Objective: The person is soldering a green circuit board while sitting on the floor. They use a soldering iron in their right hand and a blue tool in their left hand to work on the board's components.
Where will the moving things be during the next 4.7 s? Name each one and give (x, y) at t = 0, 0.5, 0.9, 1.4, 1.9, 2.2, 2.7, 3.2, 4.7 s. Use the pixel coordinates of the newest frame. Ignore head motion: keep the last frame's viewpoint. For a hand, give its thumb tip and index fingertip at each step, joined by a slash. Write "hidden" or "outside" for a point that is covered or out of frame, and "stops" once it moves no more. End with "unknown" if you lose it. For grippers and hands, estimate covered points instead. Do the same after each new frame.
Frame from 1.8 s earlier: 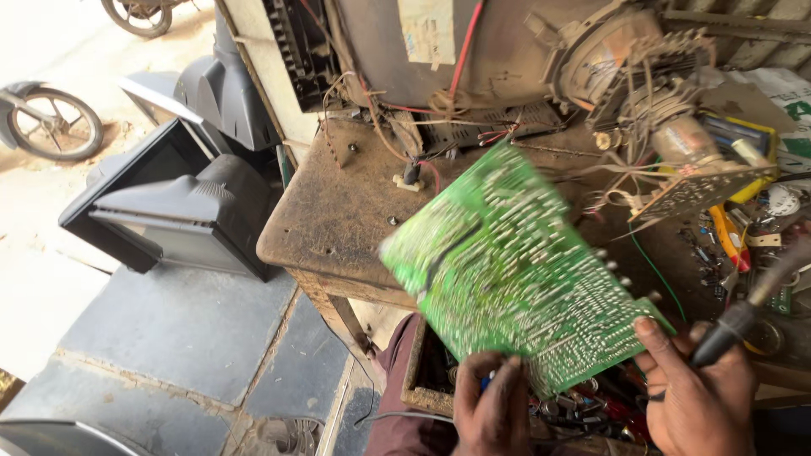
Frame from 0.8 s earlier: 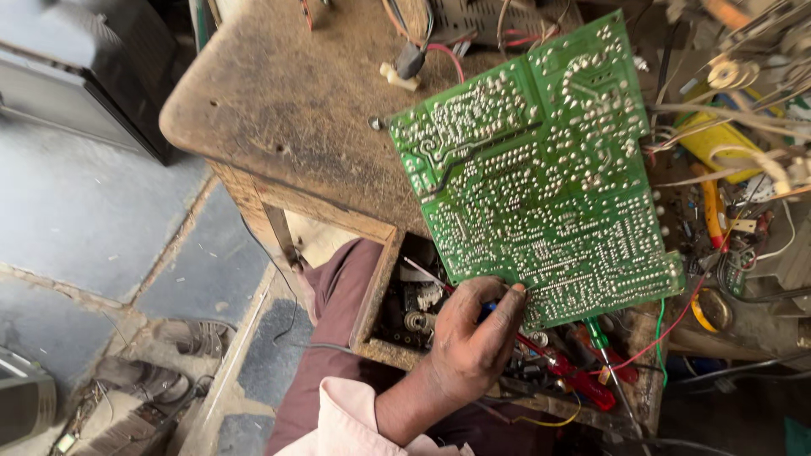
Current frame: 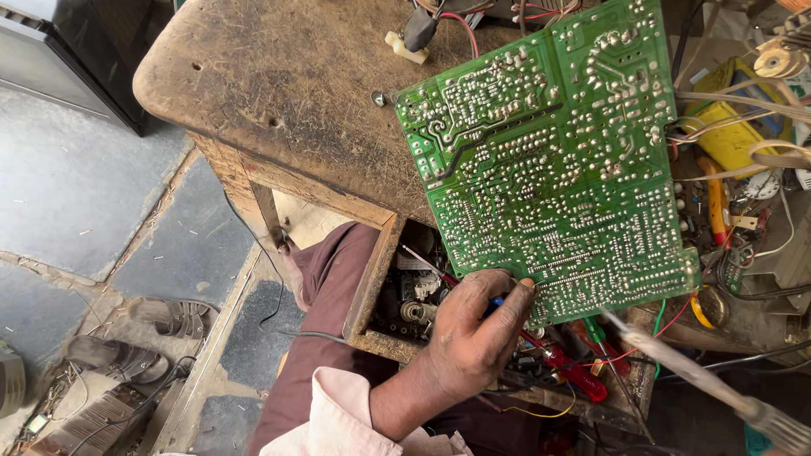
soldering iron: (748, 409) (713, 377) (712, 372) (714, 369) (729, 354) (733, 344) (729, 338) (726, 345) (719, 352)
right hand: (782, 383)/(744, 377) (780, 387)/(727, 387) (779, 385)/(723, 381) (775, 399)/(758, 366) (768, 404)/(792, 356) (779, 398)/outside (777, 377)/(790, 346) (767, 376)/(779, 350) (764, 370)/(771, 357)

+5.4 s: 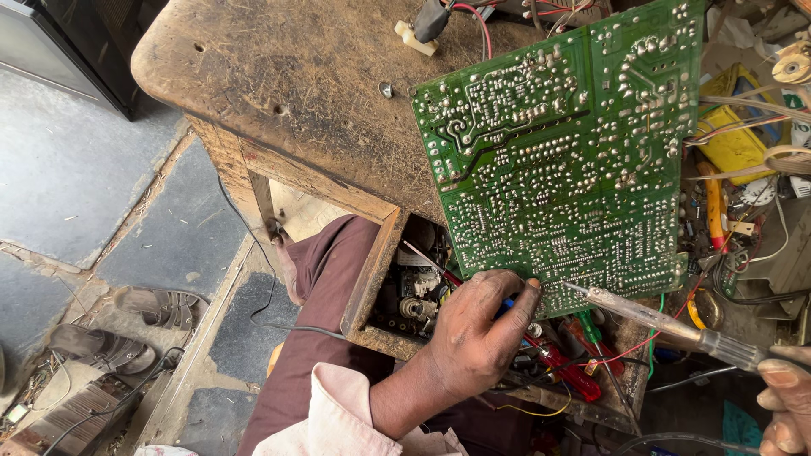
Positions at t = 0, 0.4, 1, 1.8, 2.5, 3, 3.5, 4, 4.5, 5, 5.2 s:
soldering iron: (708, 341) (726, 357) (711, 375) (698, 371) (699, 379) (694, 374) hidden hidden hidden hidden hidden
right hand: (767, 365)/(765, 357) (766, 370)/(747, 361) (747, 384)/(709, 379) (742, 386)/(695, 385) (742, 391)/(690, 396) (740, 381)/(693, 400) unknown

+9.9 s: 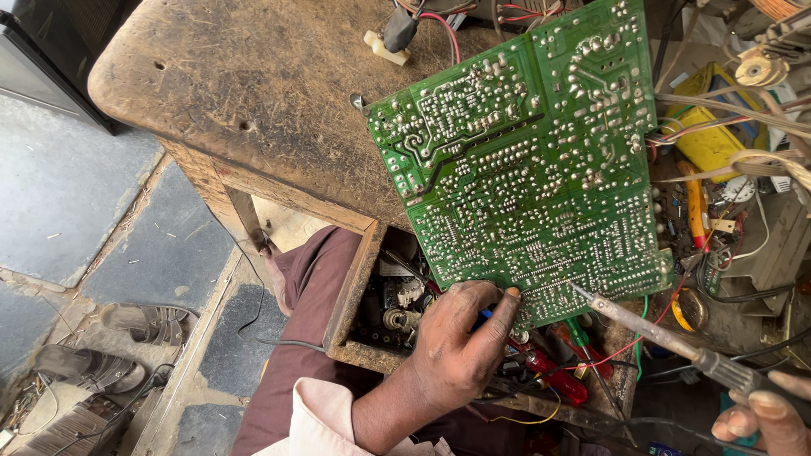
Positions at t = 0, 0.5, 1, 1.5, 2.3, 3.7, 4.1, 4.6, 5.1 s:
soldering iron: hidden hidden hidden (704, 353) (704, 363) (688, 369) (686, 368) (758, 377) hidden
left hand: (504, 322)/(517, 291) (504, 316)/(515, 289) (504, 322)/(517, 290) (502, 321)/(516, 289) (508, 318)/(519, 290) (510, 316)/(519, 291) (506, 317)/(517, 290) (514, 309)/(520, 285) (517, 298)/(523, 287)

